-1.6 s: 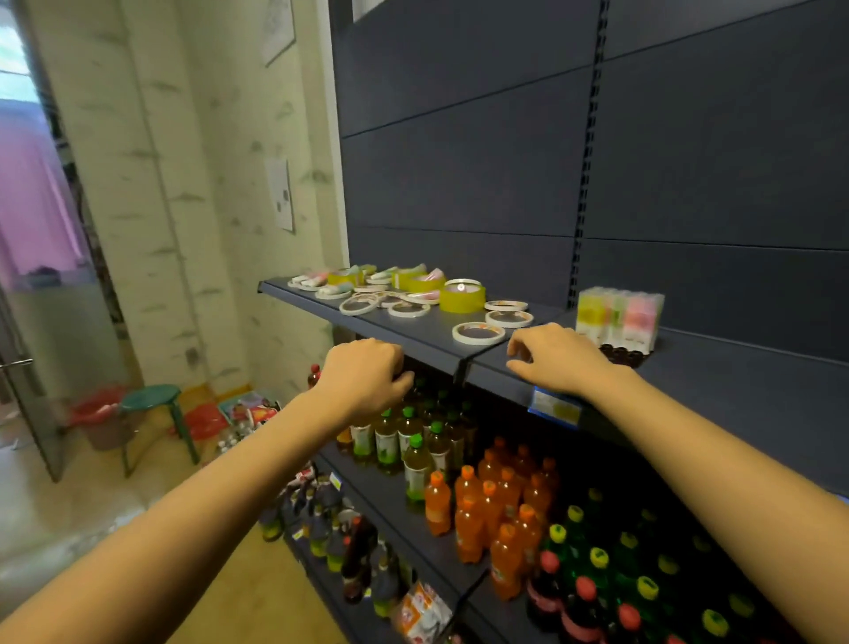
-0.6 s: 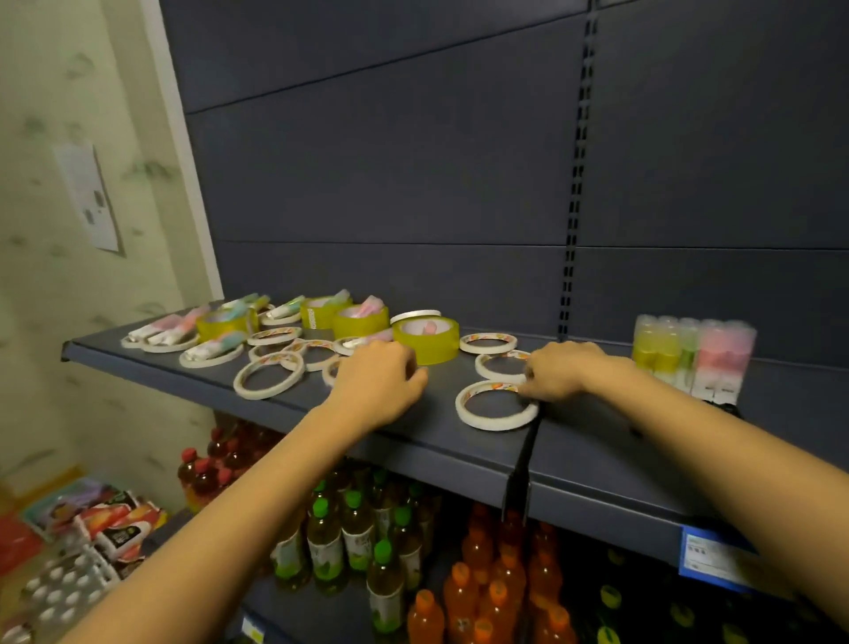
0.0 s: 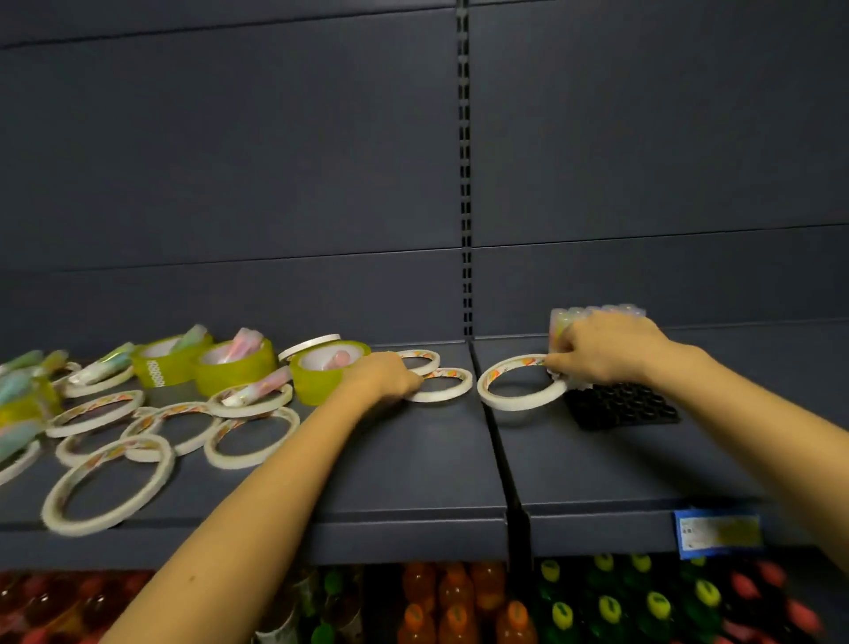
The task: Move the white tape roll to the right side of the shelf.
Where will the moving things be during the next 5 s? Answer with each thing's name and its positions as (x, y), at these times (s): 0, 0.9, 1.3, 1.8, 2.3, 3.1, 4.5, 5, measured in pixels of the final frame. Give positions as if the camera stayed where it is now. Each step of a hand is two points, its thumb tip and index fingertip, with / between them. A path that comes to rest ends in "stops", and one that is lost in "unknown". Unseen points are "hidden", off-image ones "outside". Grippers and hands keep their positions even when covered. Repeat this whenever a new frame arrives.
thin white tape roll: (521, 382) outside outside outside outside outside stops
thin white tape roll: (439, 385) (649, 398) outside outside outside stops
left hand: (412, 379)/(397, 392) (612, 381)/(582, 396) outside outside outside outside (226, 610)/(197, 618) (73, 490)/(53, 520)
right hand: (531, 351)/(558, 342) outside outside outside outside outside (373, 463)/(367, 453) (279, 417)/(296, 405)

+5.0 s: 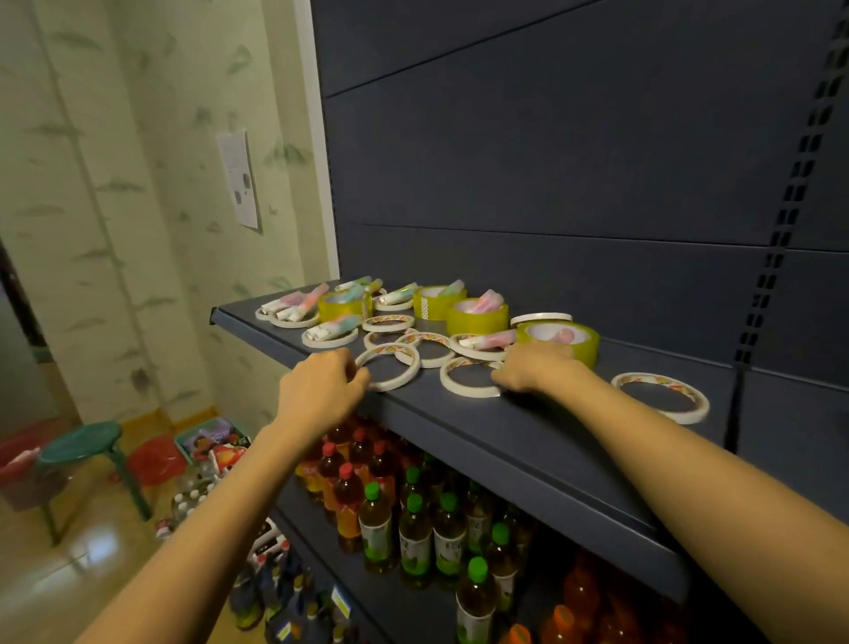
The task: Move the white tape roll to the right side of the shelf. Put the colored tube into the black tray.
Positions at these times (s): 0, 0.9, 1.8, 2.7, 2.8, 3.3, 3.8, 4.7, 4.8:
thin white tape roll: (387, 367) (460, 369) hidden hidden hidden hidden hidden hidden hidden
thin white tape roll: (474, 377) (589, 430) hidden hidden hidden hidden hidden hidden hidden
left hand: (366, 359)/(354, 372) (445, 337)/(413, 348) unknown
right hand: (494, 367)/(511, 365) (621, 421)/(660, 467) unknown

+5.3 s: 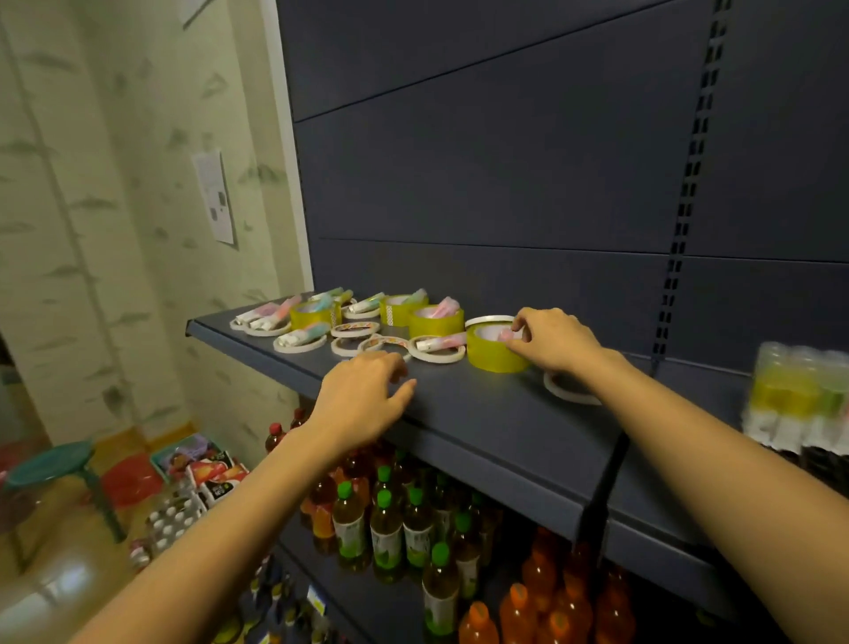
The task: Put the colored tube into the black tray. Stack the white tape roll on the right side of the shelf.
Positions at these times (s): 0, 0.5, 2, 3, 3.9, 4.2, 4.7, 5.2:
thin white tape roll: (573, 386) (573, 386) (573, 386) (573, 386) (573, 386) (580, 383) (571, 382) (668, 409)
wide yellow tape roll: (496, 348) (496, 348) (496, 348) (496, 348) (496, 348) (496, 348) (496, 344) (554, 353)
pink and white tube: (503, 336) (498, 333) outside outside hidden hidden hidden hidden
pink and white tube: (442, 343) (443, 340) (768, 387) (818, 412) hidden hidden hidden hidden
left hand: (418, 370)/(408, 365) (422, 325)/(419, 323) (777, 377)/(766, 354) outside/(844, 363) (527, 317)/(514, 333) (463, 309)/(447, 326) (484, 329)/(462, 341) (532, 325)/(525, 343)
right hand: (504, 332)/(513, 324) (489, 325)/(500, 319) outside outside (631, 351)/(630, 342) (592, 376)/(620, 383) (594, 362)/(616, 370) (717, 387)/(735, 394)

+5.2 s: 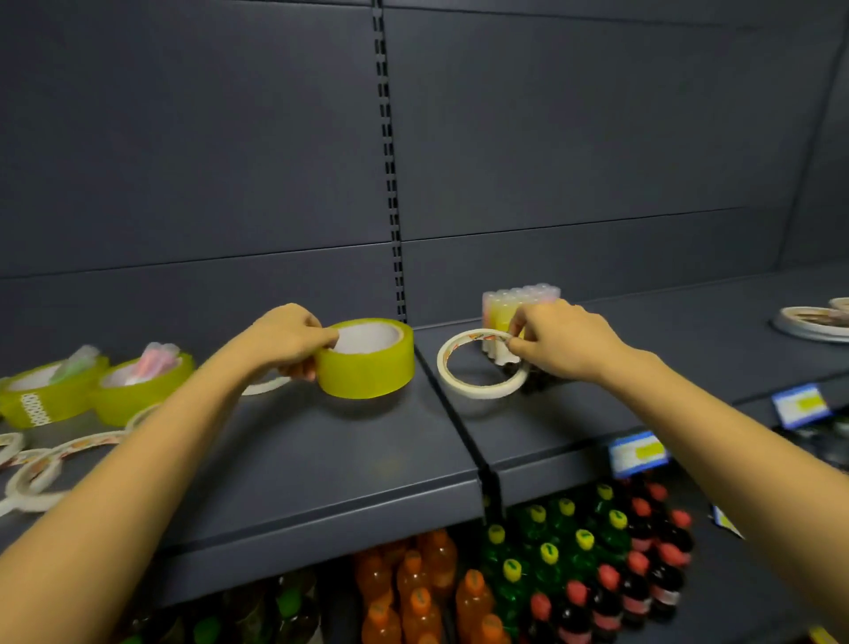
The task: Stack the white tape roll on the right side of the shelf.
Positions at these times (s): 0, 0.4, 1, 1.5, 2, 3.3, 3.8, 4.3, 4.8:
thin white tape roll: (483, 364) (740, 373) outside outside (831, 316) stops
wide yellow tape roll: (365, 357) (589, 364) (790, 347) (749, 337) stops
thin white tape roll: (146, 420) (146, 420) (146, 420) (146, 420) (146, 420) (146, 420) (146, 420) (191, 413) (233, 344)
thin white tape roll: (265, 382) (265, 382) (265, 382) (265, 382) (265, 382) (265, 382) (265, 382) (264, 374) (318, 348)
left hand: (331, 337)/(326, 359) (546, 343)/(530, 369) (735, 327)/(734, 354) (714, 314)/(692, 335) (708, 286)/(683, 295) (260, 560)/(223, 570) (152, 401)/(115, 443) (148, 398)/(122, 419) (199, 332)/(177, 358)
right hand: (503, 333)/(508, 334) (756, 345)/(766, 348) outside outside (807, 273)/(797, 267) (377, 432)/(365, 415) (290, 350)/(309, 348) (277, 358)/(304, 357) (337, 332)/(365, 341)

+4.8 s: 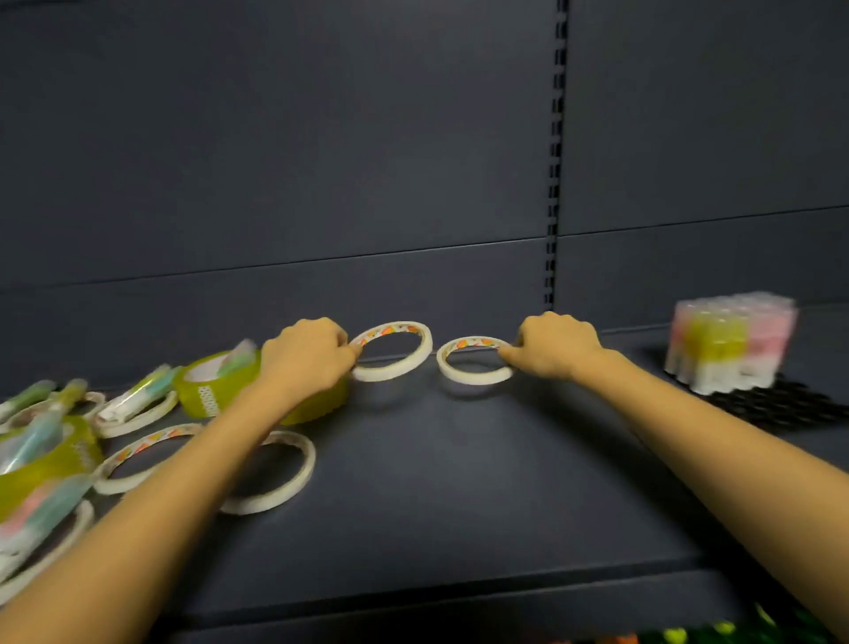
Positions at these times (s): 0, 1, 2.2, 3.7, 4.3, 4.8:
thin white tape roll: (390, 351) outside outside hidden hidden hidden
thin white tape roll: (476, 360) outside outside hidden hidden hidden
thin white tape roll: (267, 471) (267, 471) (267, 471) (267, 471) (267, 471) (283, 453)
left hand: (359, 336)/(338, 363) outside outside outside outside (90, 497)/(81, 516)
right hand: (494, 342)/(523, 353) outside outside (805, 612)/(733, 590) (332, 452)/(355, 429) (291, 421)/(318, 390)

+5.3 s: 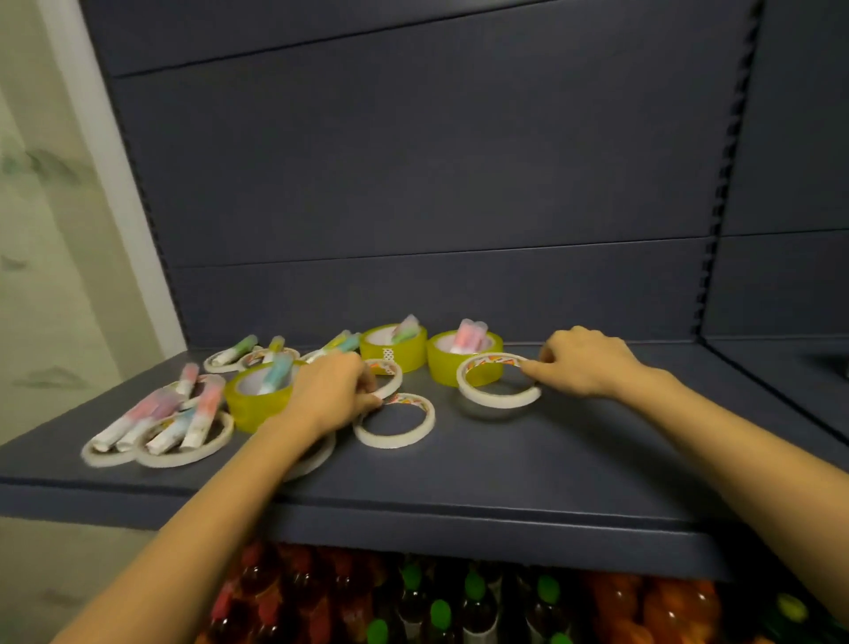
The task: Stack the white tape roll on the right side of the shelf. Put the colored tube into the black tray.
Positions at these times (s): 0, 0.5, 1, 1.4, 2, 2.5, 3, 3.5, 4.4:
thin white tape roll: (499, 380) (776, 422) outside hidden outside outside outside hidden hidden
thin white tape roll: (375, 380) (594, 384) outside outside outside outside outside outside hidden
left hand: (385, 392)/(371, 394) (603, 406)/(593, 400) outside outside outside outside outside outside outside
right hand: (508, 358)/(546, 378) (799, 392)/outside outside unknown

